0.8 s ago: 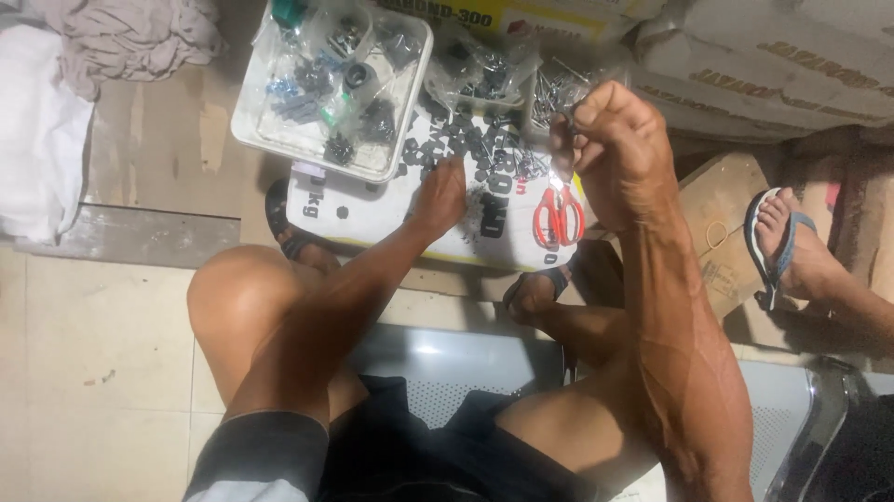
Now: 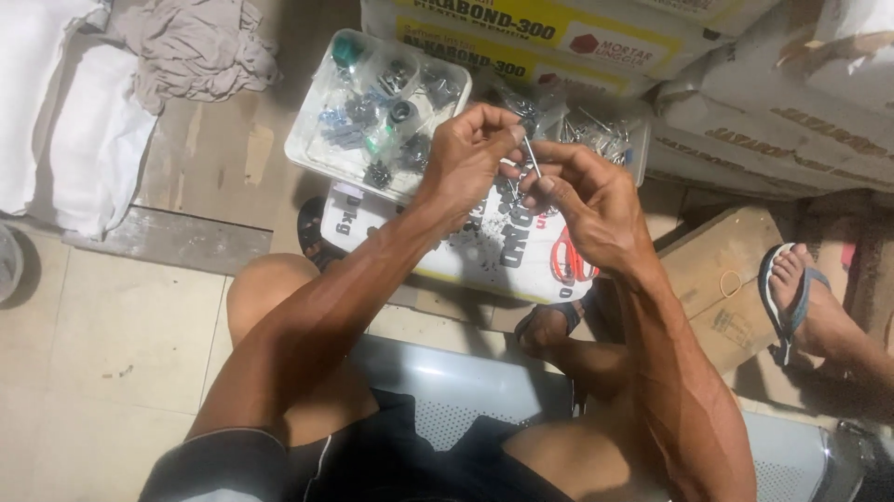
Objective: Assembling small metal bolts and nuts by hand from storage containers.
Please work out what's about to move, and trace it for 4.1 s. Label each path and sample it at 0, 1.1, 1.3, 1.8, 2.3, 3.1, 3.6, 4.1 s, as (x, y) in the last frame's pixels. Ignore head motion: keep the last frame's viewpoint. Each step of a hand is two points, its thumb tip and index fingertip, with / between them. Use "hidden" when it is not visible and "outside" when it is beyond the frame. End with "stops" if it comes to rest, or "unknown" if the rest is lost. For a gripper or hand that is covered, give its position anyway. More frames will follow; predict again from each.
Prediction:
silver metal bolt: hidden hidden hidden hidden hidden (537, 179) (558, 190) (551, 166)
left hand: (518, 132)/(521, 126) (535, 150)/(541, 153) (539, 159)/(543, 161) (506, 183)/(516, 180) (512, 178)/(517, 168) (491, 206)/(502, 209) (474, 209)/(501, 195) (523, 147)/(527, 146)
right hand: (543, 182)/(531, 149) (550, 152)/(548, 153) (544, 155)/(543, 162) (545, 194)/(545, 206) (548, 199)/(540, 194) (550, 189)/(544, 183) (567, 190)/(568, 195) (567, 170)/(557, 169)

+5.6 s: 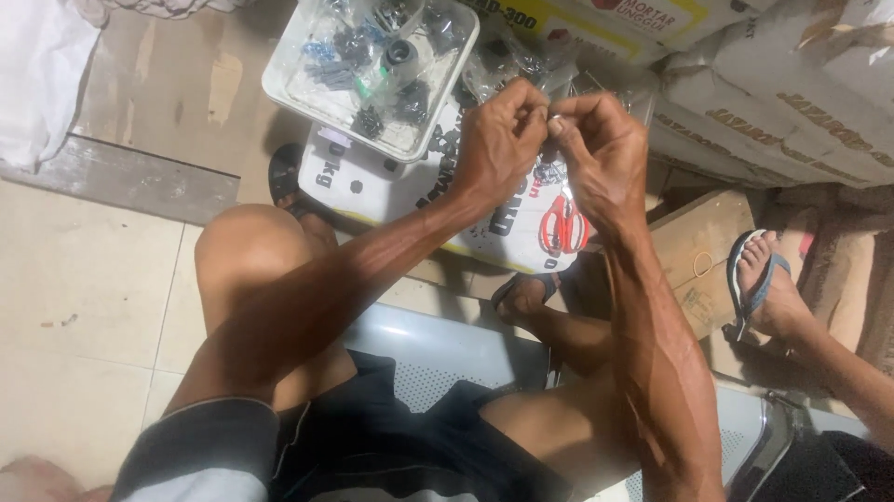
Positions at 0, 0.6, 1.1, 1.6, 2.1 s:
left hand: (543, 112)/(546, 116) (532, 159)/(521, 166) (530, 144)/(523, 150) (534, 137)/(523, 149) (469, 158)/(476, 155)
right hand: (556, 119)/(556, 119) (531, 165)/(530, 162) (551, 187)/(550, 183) (547, 175)/(539, 174) (540, 178)/(526, 184)

